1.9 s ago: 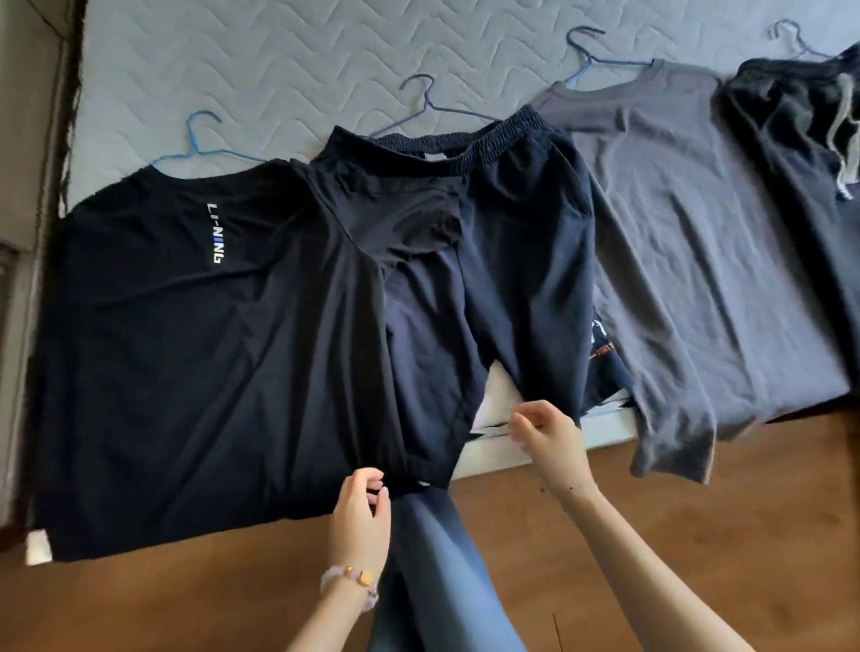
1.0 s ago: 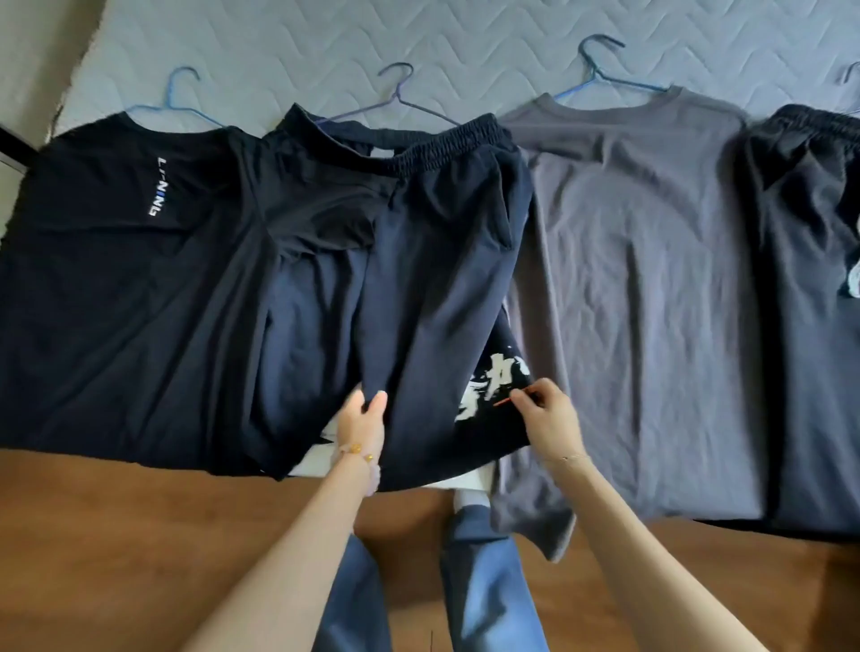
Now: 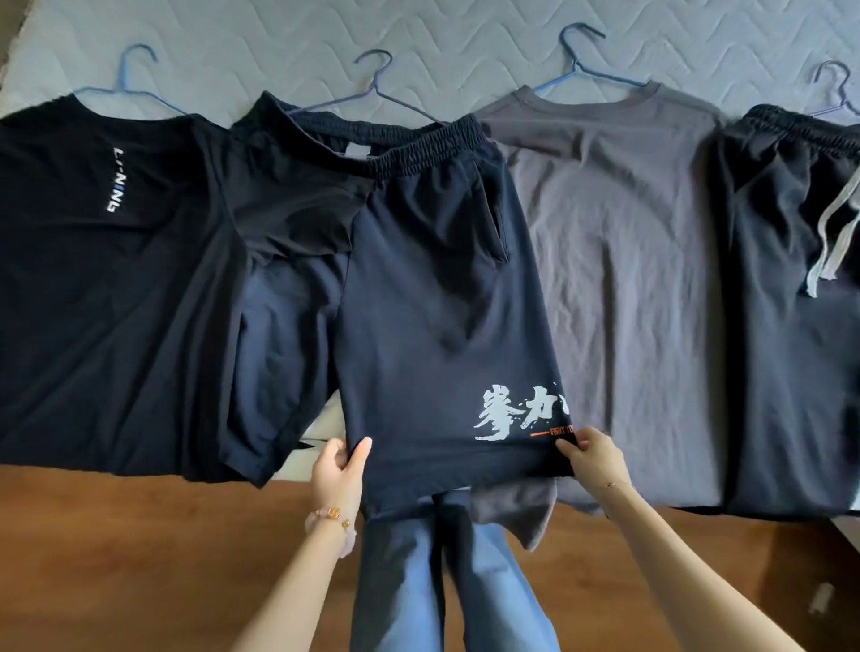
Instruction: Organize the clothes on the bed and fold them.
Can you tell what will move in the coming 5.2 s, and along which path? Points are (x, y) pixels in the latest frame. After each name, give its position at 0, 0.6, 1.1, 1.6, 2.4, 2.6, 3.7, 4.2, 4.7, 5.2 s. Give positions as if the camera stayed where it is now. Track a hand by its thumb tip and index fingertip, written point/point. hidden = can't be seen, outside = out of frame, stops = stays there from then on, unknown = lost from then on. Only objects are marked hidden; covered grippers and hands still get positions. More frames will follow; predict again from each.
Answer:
navy shorts with white print: (396, 302) (415, 295) (425, 307) (425, 307) (391, 302) (382, 287) (341, 235) stops
gray long-sleeve shirt on blue hanger: (625, 289) (625, 289) (617, 297) (606, 305) (615, 298) (615, 298) (592, 295) (573, 299) (596, 295) (596, 295)
left hand: (368, 439)/(355, 465) (392, 515)/(396, 498) (510, 483)/(510, 508) (413, 487)/(414, 486) (385, 466)/(379, 467) (321, 419)/(331, 411) (461, 320)/(456, 326) (423, 344)/(414, 348) (347, 450)/(349, 453) (272, 260)/(213, 242)
right hand: (561, 442)/(573, 453) (604, 489)/(585, 475) (659, 460)/(644, 442) (656, 456)/(643, 436) (487, 412)/(489, 407) (468, 355)/(469, 367) (555, 414)/(570, 366) (630, 408)/(626, 373) (687, 456)/(695, 414) (505, 299)/(495, 287)

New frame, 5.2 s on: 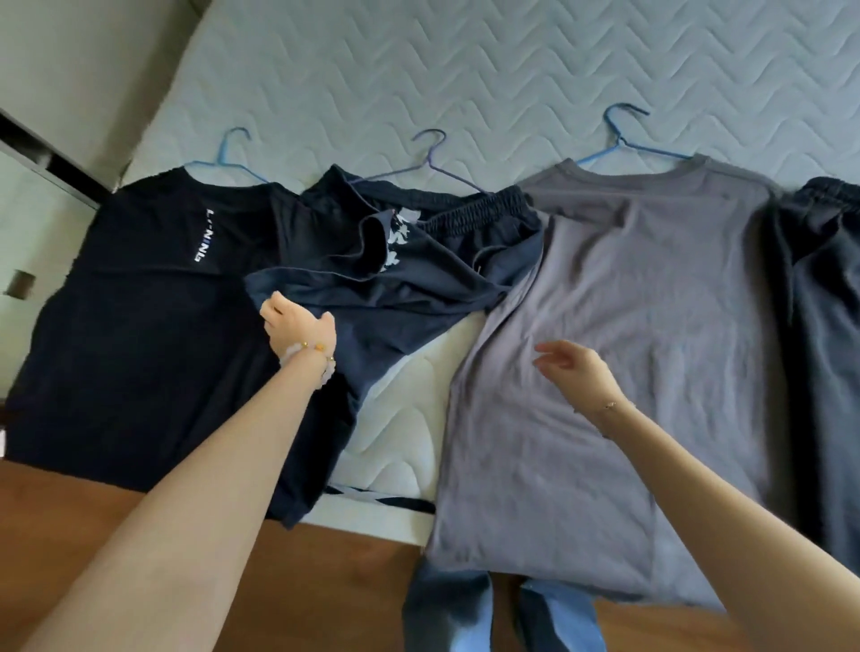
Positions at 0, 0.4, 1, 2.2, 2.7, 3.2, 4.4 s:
navy shorts with white print: (390, 289) (389, 295) (372, 303) (441, 356) (450, 356) (763, 510) (763, 510)
black sweatpants with white drawstring: (826, 363) (826, 363) (826, 363) (826, 363) (826, 363) (826, 363) outside
left hand: (323, 311)/(276, 292) (312, 289)/(307, 284) (313, 360)/(313, 314) (440, 498)/(428, 492) (432, 533)/(422, 532) (701, 571)/(695, 557) outside/(856, 563)
right hand: (541, 361)/(531, 348) (481, 335)/(480, 323) (387, 248)/(404, 257) (606, 491)/(610, 502) (619, 516)/(609, 494) outside outside

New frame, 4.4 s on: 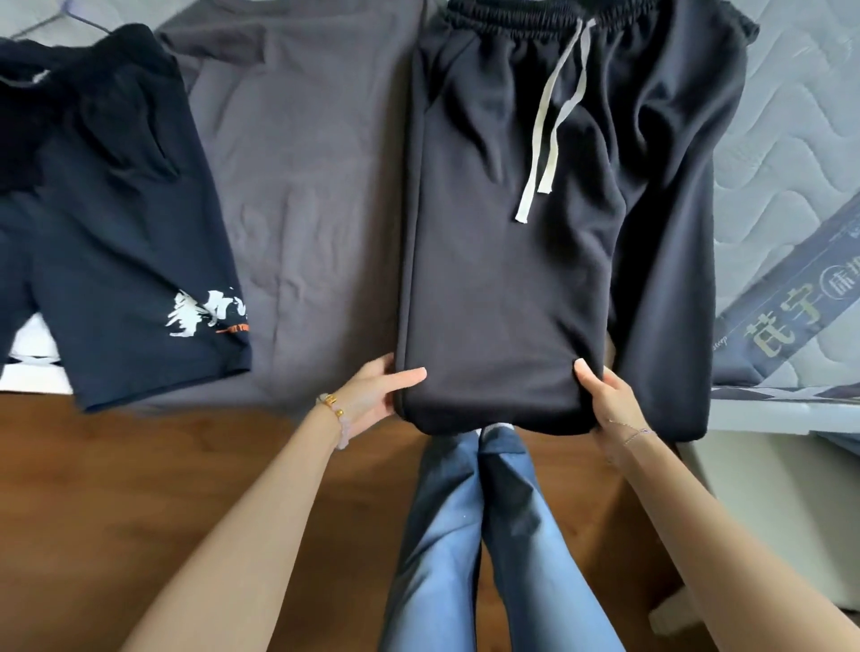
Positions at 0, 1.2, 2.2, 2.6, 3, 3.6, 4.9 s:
black sweatpants with white drawstring: (564, 215) (554, 224) (591, 218) (592, 215) (604, 221) (630, 241) (600, 233)
left hand: (427, 375)/(426, 362) (581, 399)/(582, 383) (649, 353)/(638, 367) (679, 379)/(665, 379) (639, 388)/(619, 385) (692, 415)/(668, 405) (617, 351)/(621, 347)
right hand: (571, 357)/(563, 359) (713, 389)/(710, 374) (743, 386)/(743, 372) (740, 379)/(749, 371) (788, 384)/(794, 402) (817, 426)/(815, 422) (833, 311)/(831, 316)

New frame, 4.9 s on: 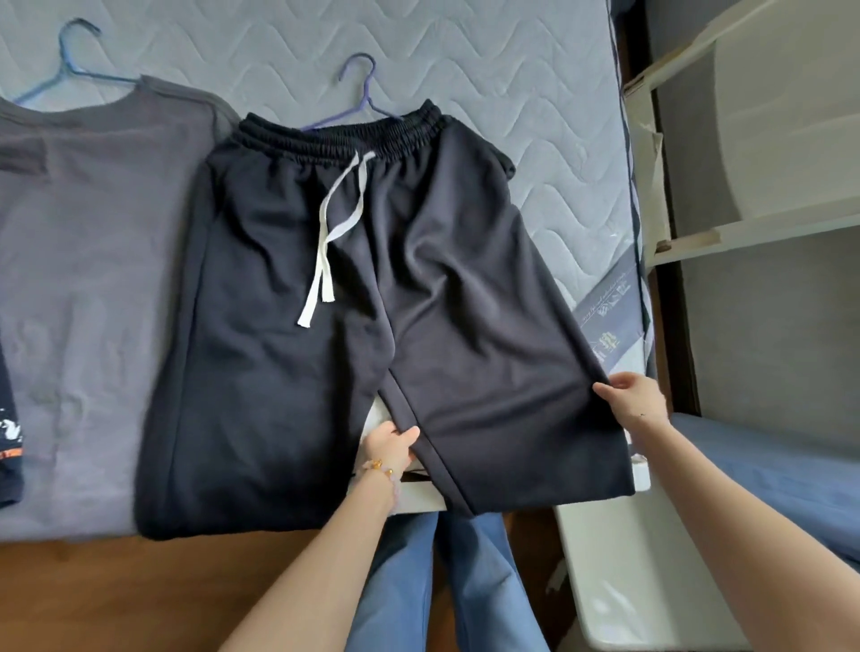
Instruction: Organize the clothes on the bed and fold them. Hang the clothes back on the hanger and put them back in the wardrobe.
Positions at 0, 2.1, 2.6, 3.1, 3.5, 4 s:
black sweatpants with white drawstring: (376, 329) (287, 320) stops
left hand: (416, 435)/(416, 432) outside outside outside outside outside
right hand: (592, 383)/(595, 385) outside outside outside outside outside

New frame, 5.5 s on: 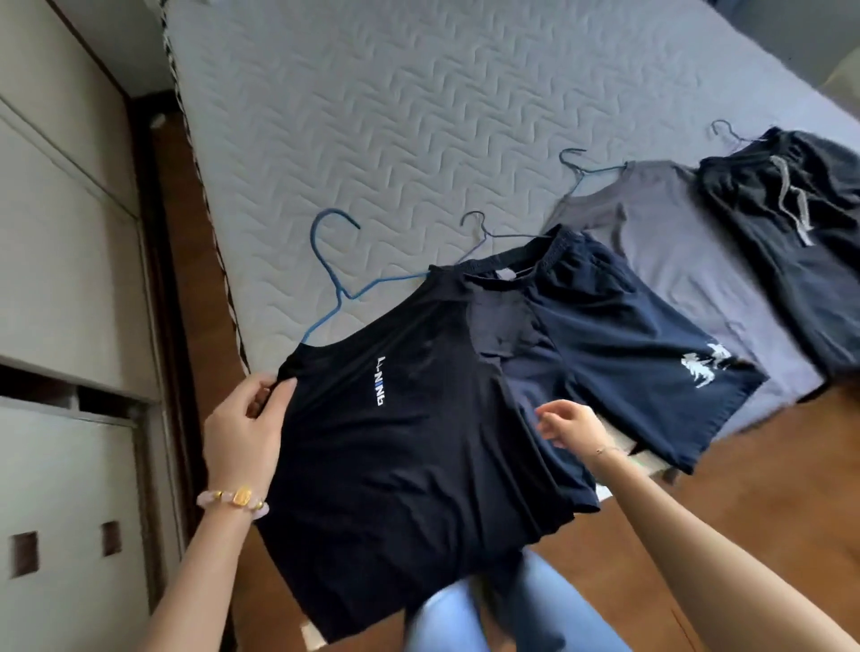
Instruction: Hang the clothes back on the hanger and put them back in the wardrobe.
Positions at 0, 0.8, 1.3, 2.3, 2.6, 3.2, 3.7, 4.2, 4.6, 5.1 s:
black Li-Ning T-shirt on blue hanger: (410, 450) (717, 531) (821, 399) (752, 309) (721, 317) (719, 319) (736, 311) (758, 295) (788, 259) outside
gray long-sleeve shirt on blue hanger: (685, 262) (685, 262) (685, 262) (685, 262) (685, 262) (660, 238) (728, 181) outside outside outside
left hand: (291, 377)/(291, 391) (859, 537)/outside outside (762, 216)/(780, 210) (718, 223)/(710, 234) (712, 251)/(707, 254) (743, 252)/(765, 241) (810, 229)/(835, 229) outside outside
right hand: (552, 421)/(536, 420) outside outside (755, 200)/(740, 203) (691, 172)/(674, 166) (653, 170)/(649, 171) (694, 109)/(687, 115) outside outside outside

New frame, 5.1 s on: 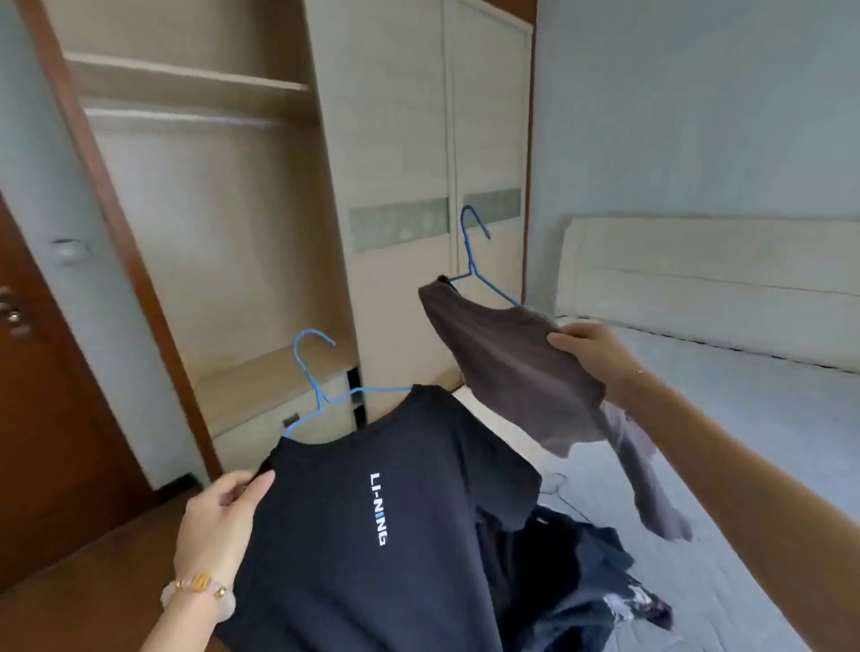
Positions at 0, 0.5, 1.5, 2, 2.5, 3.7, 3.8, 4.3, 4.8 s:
black Li-Ning T-shirt on blue hanger: (376, 538) outside (7, 421) (138, 361) (206, 345) (235, 242) (235, 238) (240, 197) (257, 190)
gray long-sleeve shirt on blue hanger: (537, 383) (262, 524) (140, 391) (203, 323) (249, 309) (267, 234) (269, 232) (283, 203) (294, 189)
left hand: (276, 471)/(274, 488) outside outside (125, 347)/(126, 350) (198, 322)/(200, 326) (234, 228)/(238, 224) (233, 219)/(238, 216) (235, 174)/(242, 171) (246, 172)/(251, 172)
right hand: (548, 339)/(545, 351) (208, 469)/(213, 480) (156, 331)/(150, 334) (230, 299)/(227, 305) (287, 291)/(285, 297) (278, 219)/(273, 223) (276, 208)/(272, 213) (278, 163)/(276, 165) (282, 138)/(282, 140)

